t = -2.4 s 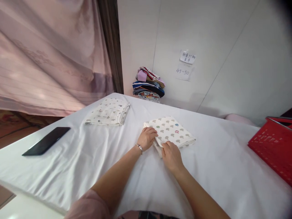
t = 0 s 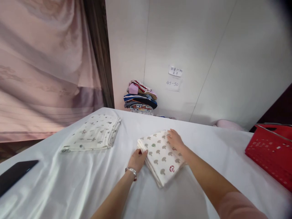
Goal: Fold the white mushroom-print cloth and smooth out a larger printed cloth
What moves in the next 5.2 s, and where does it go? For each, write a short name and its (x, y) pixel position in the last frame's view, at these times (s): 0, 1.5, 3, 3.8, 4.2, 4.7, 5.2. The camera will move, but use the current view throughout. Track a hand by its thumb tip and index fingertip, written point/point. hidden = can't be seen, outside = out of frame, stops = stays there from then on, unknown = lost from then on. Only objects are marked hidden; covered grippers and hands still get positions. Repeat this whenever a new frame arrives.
folded white mushroom-print cloth: (163, 156) (166, 155) (156, 153) stops
left hand: (147, 151)/(144, 153) (150, 145)/(151, 149) (133, 186)/(143, 171) (136, 167)/(137, 167) (135, 160)/(133, 162) (135, 162)/(136, 165) (136, 163)/(136, 167)
right hand: (167, 137)/(166, 133) (171, 138)/(173, 139) (186, 159)/(180, 157) (183, 164)/(177, 159) (167, 162)/(161, 158) (138, 155)/(139, 157) (140, 157)/(140, 160)

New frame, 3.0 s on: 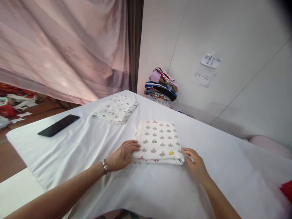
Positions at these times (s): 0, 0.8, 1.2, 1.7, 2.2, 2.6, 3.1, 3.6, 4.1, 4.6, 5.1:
left hand: (131, 158)/(141, 151) (137, 145)/(138, 146) (138, 139)/(137, 141) (138, 141)/(139, 144) (139, 143)/(138, 145) (137, 142)/(138, 146) (136, 142)/(139, 145) (136, 144)/(140, 145) (134, 142)/(136, 142) (137, 142)/(136, 144) (137, 142)/(138, 145)
right hand: (187, 158)/(182, 154) (182, 161)/(178, 154) (165, 152)/(161, 147) (142, 137)/(143, 139) (143, 139)/(143, 142) (141, 138)/(141, 141) (143, 140)/(141, 142) (139, 139)/(141, 142) stops

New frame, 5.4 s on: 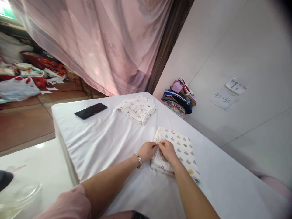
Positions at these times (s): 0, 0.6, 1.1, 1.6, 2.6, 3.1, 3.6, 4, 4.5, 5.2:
left hand: (156, 146)/(157, 151) (158, 149)/(157, 154) (156, 153)/(156, 153) (156, 154)/(157, 154) (157, 153)/(156, 154) (156, 152)/(156, 154) (156, 150)/(155, 153) (156, 151)/(155, 154) (160, 155)/(160, 145) (163, 164)/(167, 160)
right hand: (159, 143)/(160, 147) (160, 144)/(161, 147) (165, 134)/(163, 135) (163, 128)/(161, 128) (161, 129)/(159, 128) (162, 132)/(160, 128) (160, 140)/(159, 134) (183, 160)/(182, 153) (194, 178)/(192, 167) (199, 180)/(195, 166)

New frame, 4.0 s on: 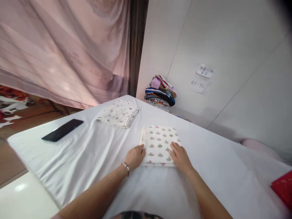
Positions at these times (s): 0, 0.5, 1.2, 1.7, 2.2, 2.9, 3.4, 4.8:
left hand: (143, 150)/(143, 153) (146, 153)/(145, 144) (151, 161)/(154, 156) (163, 160)/(170, 154) (167, 165)/(171, 158) (142, 147)/(144, 145) (148, 134)/(144, 137) (150, 146)/(145, 150)
right hand: (170, 151)/(169, 144) (181, 163)/(178, 154) (188, 163)/(182, 152) (187, 162)/(180, 155) (188, 165)/(183, 160) (171, 159)/(169, 152) (167, 163)/(167, 153) (168, 163)/(167, 154)

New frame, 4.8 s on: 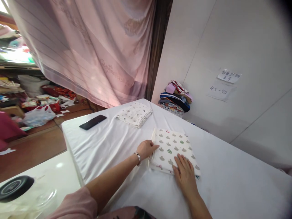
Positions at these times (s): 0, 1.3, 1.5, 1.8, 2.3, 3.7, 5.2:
left hand: (158, 146)/(153, 150) (156, 150)/(152, 151) (156, 151)/(152, 152) (156, 148)/(152, 147) (157, 148)/(153, 149) (153, 151)/(151, 157) (150, 154)/(149, 153)
right hand: (175, 167)/(175, 158) (180, 166)/(181, 159) (180, 166)/(180, 159) (180, 166)/(181, 159) (180, 166)/(181, 160) (158, 151)/(156, 152) (157, 152)/(155, 156)

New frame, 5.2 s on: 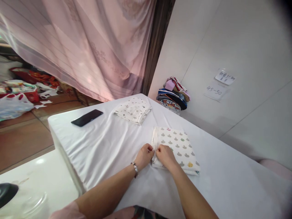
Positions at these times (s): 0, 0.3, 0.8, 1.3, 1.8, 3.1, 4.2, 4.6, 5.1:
folded white mushroom-print cloth: (174, 149) (174, 149) (175, 149) (171, 149) (170, 149) (173, 150) (186, 158) (193, 156) (194, 155)
left hand: (153, 152)/(152, 151) (153, 152)/(153, 152) (155, 153)/(154, 153) (153, 156)/(153, 154) (153, 156)/(154, 154) (153, 154)/(153, 154) (181, 187)/(180, 182) (174, 152)/(176, 151) (178, 155)/(181, 156)
right hand: (160, 151)/(158, 154) (159, 150)/(157, 153) (160, 152)/(155, 153) (161, 131)/(158, 127) (159, 129)/(157, 128) (162, 134)/(160, 128) (207, 148)/(208, 143) (208, 179)/(202, 175) (197, 182)/(194, 178)

